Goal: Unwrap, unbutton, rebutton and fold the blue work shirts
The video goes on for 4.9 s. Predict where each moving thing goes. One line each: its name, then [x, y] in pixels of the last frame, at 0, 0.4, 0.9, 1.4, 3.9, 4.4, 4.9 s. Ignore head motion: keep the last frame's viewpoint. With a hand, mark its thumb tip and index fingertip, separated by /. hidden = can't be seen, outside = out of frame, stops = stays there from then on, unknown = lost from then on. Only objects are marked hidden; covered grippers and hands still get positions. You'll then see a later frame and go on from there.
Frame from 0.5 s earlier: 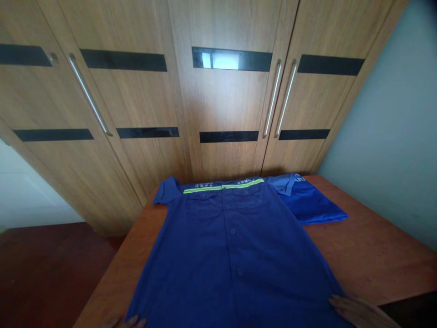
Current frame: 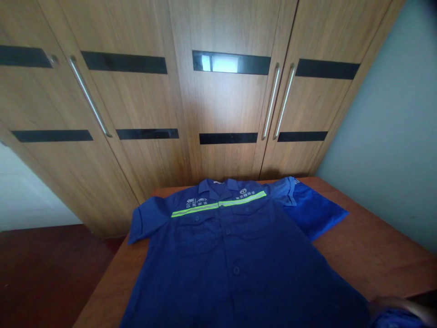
blue work shirt with reflective stripe: hidden [226, 246] [225, 240] [223, 241] [220, 237] [216, 241] [216, 244]

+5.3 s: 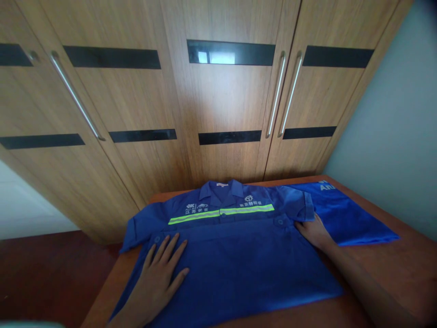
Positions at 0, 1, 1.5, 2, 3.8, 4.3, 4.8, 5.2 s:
right hand: [296, 222]/[291, 218] [300, 196]/[300, 196] [297, 193]/[294, 192] [288, 197]/[280, 192] [267, 240]/[259, 225] [169, 256]/[164, 239] unknown

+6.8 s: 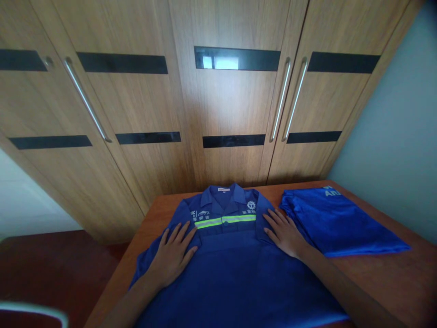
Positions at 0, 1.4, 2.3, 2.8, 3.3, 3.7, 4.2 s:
blue work shirt with reflective stripe: [227, 257] [229, 252] [228, 278] [228, 280] stops
right hand: [265, 230]/[264, 217] [258, 201]/[255, 201] [303, 264]/[282, 259] [311, 261]/[286, 254] [271, 326]/[250, 293] [288, 312]/[264, 288] [282, 319]/[269, 314]

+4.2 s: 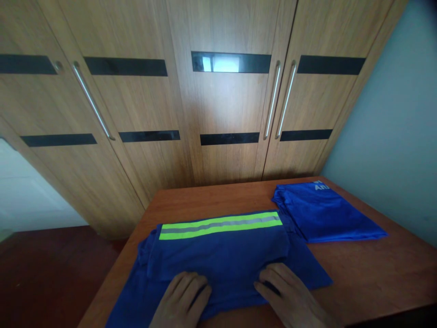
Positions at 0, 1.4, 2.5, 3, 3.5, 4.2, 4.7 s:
blue work shirt with reflective stripe: [221, 261] [215, 261] [219, 262] [224, 256] [203, 253] [211, 255] [212, 245]
left hand: [203, 299]/[213, 289] [208, 281]/[213, 246] [232, 258]/[223, 232] [241, 264]/[232, 234] unknown
right hand: [266, 291]/[255, 287] [260, 248]/[259, 226] [275, 220]/[268, 225] [274, 215]/[271, 208] [212, 210]/[210, 207] [248, 282]/[261, 245] [249, 265]/[255, 243]

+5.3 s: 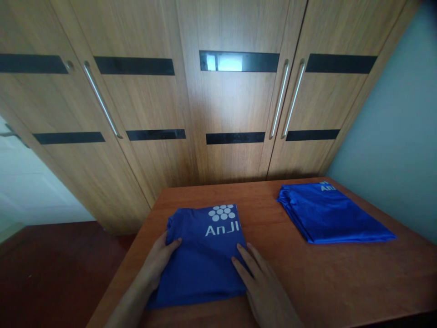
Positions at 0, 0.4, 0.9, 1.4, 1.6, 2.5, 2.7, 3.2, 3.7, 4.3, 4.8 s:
blue work shirt with reflective stripe: [201, 255] [198, 255] [203, 257] [210, 260] [228, 261] [242, 257] [242, 259] [281, 224] [339, 201] [340, 207] [337, 207]
left hand: [185, 237]/[184, 227] [175, 236]/[169, 226] [203, 237]/[204, 217] [203, 247]/[204, 225] [210, 263]/[213, 238] [208, 242]/[218, 244] [212, 249]/[214, 240] [254, 227]/[251, 213] [315, 217]/[309, 203] [284, 221]/[282, 218] [245, 225]/[245, 223]
right hand: [256, 281]/[232, 260] [241, 290]/[225, 266] [211, 240]/[213, 218] [220, 248]/[219, 224] [241, 246]/[234, 223] [270, 231]/[270, 228] [268, 240]/[268, 227] [308, 219]/[310, 199] [360, 192]/[357, 175] [302, 215]/[305, 203] [293, 201]/[297, 192]

